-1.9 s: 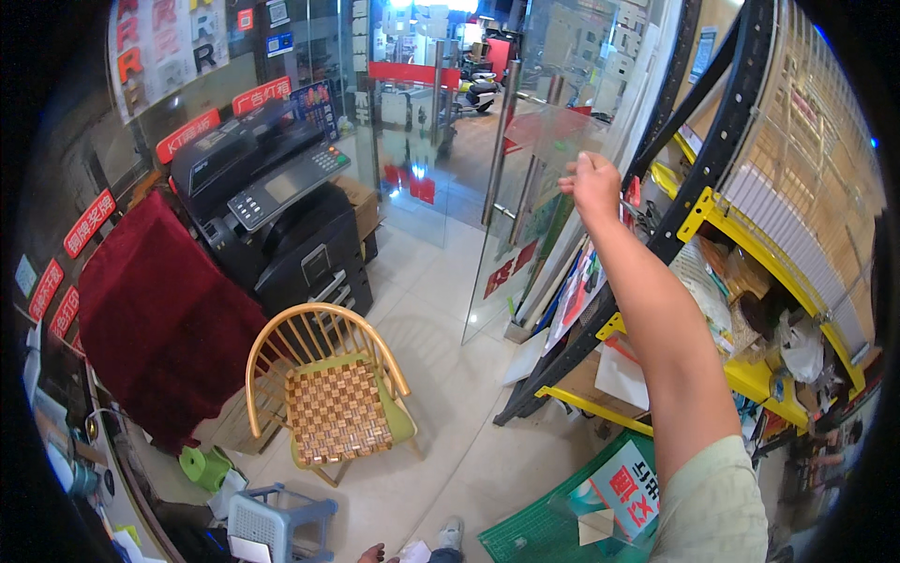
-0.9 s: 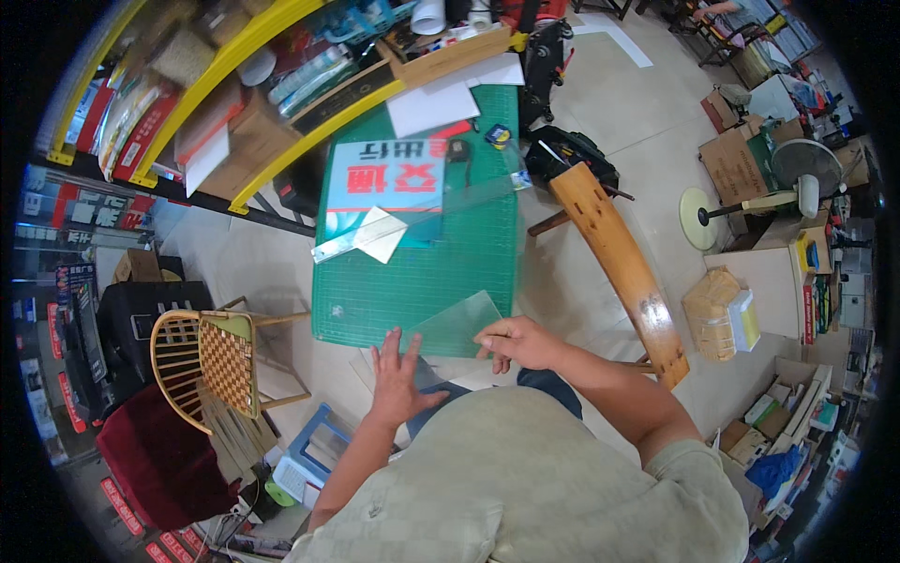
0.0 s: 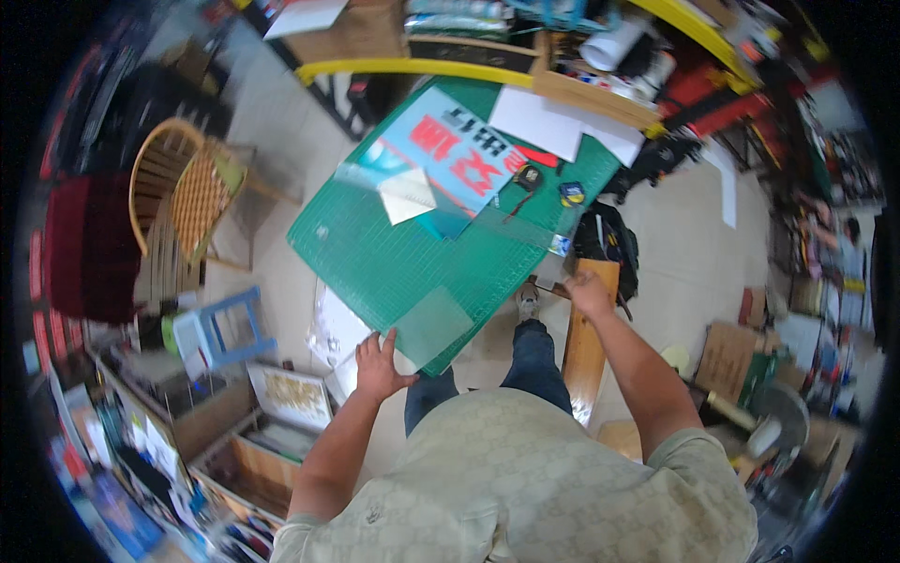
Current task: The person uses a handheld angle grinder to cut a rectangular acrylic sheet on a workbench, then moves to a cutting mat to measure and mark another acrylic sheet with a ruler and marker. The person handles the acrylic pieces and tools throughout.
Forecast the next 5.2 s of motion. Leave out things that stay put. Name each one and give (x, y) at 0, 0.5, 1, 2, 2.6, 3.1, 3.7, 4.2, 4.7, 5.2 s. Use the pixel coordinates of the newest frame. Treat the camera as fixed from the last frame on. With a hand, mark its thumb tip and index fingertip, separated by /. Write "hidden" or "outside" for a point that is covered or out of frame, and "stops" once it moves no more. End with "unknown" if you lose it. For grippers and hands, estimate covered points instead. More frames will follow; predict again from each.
clear acrylic sheet: (405, 345) (444, 316) stops
blue and yellow tape measure: (571, 193) (568, 189) (584, 164) (465, 356) (426, 338) (423, 338) (419, 332) stops
black marker pen: hidden (560, 167) (560, 167) (560, 167) (560, 167) (558, 161) (549, 170) (558, 202) (545, 193) (545, 167)
left hand: (413, 379)/(391, 330) (462, 347)/(434, 312) (481, 333)/(449, 322) (469, 353)/(458, 331) (428, 337)/(420, 328) (426, 336)/(418, 325) (421, 331)/(413, 321) (419, 326)/(411, 322) stops
right hand: (564, 278)/(578, 272) (563, 201)/(577, 175) (570, 169)/(578, 148) (510, 270)/(512, 266) (519, 235)/(517, 226) (567, 159)/(565, 157) (561, 168)/(557, 162) (550, 188)/(546, 196) (539, 180)/(529, 183) (542, 164)/(527, 157)

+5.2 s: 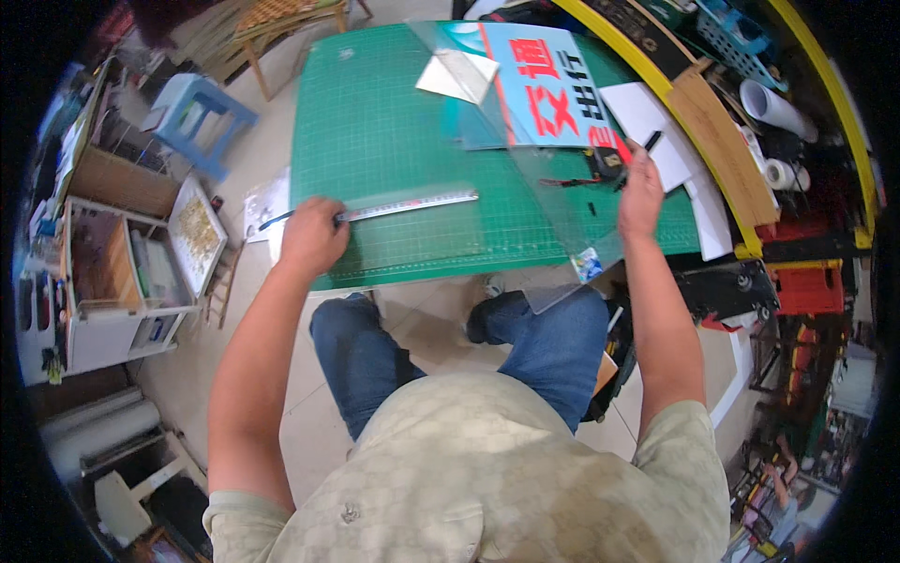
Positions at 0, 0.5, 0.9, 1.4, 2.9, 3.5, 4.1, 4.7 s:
black marker pen: (637, 160) (448, 185) (437, 191) (429, 202) stops
left hand: (343, 222)/(340, 214) (355, 216)/(345, 213) (361, 213)/(350, 211) (351, 215)/(353, 211) (351, 214)/(353, 210) (359, 214)/(352, 209) (351, 215)/(352, 210) (359, 214)/(349, 211)
right hand: (637, 151)/(622, 140) (432, 189)/(435, 189) (420, 202)/(423, 199) (415, 209)/(420, 203) stops

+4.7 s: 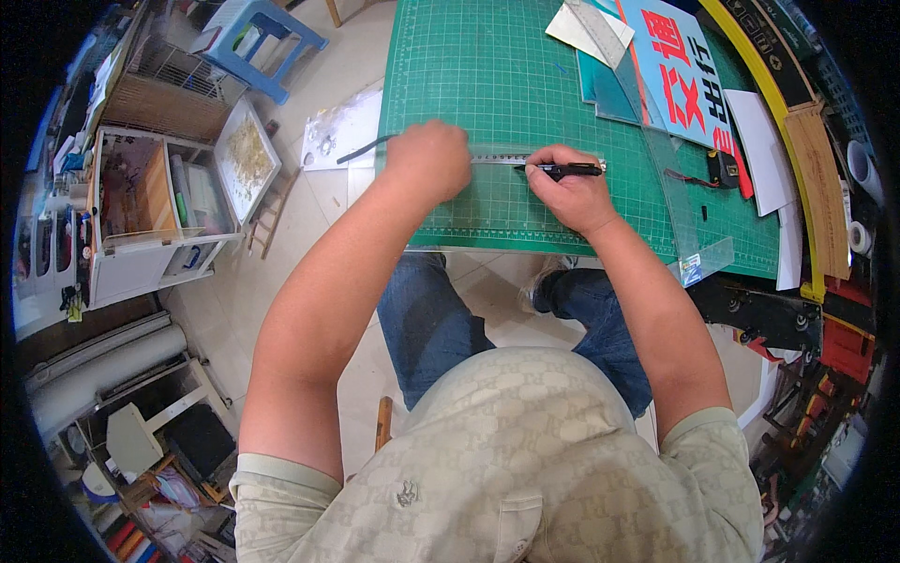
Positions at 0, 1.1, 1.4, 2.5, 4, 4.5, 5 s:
blue and yellow tape measure: hidden hidden hidden (526, 152) (747, 223) stops
black marker pen: (562, 169) (563, 169) (562, 169) (735, 270) (736, 287) (641, 280) (563, 276)
clear T-square ruler: (652, 122) (652, 122) (652, 122) (652, 122) (621, 127) (571, 118) (499, 106)
left hand: (461, 160)/(447, 154) (462, 160)/(447, 155) (462, 160)/(447, 154) (572, 172)/(538, 120) (623, 299)/(659, 263) (549, 290)/(578, 262) (496, 293)/(517, 259)
right hand: (529, 170)/(531, 163) (529, 170)/(532, 164) (531, 170)/(532, 164) (729, 251)/(738, 236) (726, 270)/(741, 253) (622, 270)/(640, 244) (540, 288)/(550, 246)

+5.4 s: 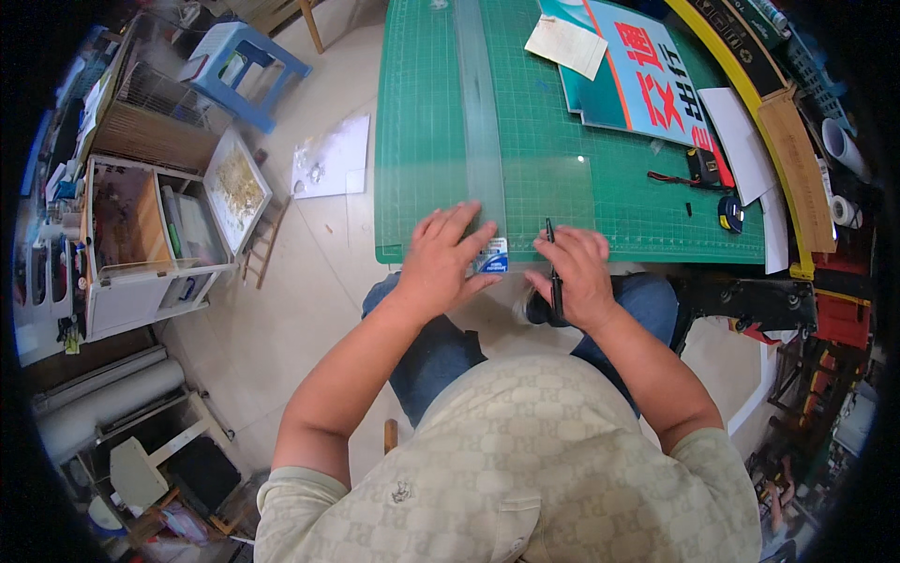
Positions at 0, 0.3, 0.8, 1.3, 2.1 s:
black marker pen: (554, 273) (558, 270) (561, 260) (568, 176) (543, 174)
right hand: (537, 278)/(540, 243) (538, 275)/(543, 241) (541, 261)/(544, 230) (547, 166)/(548, 148) (519, 168)/(520, 162)

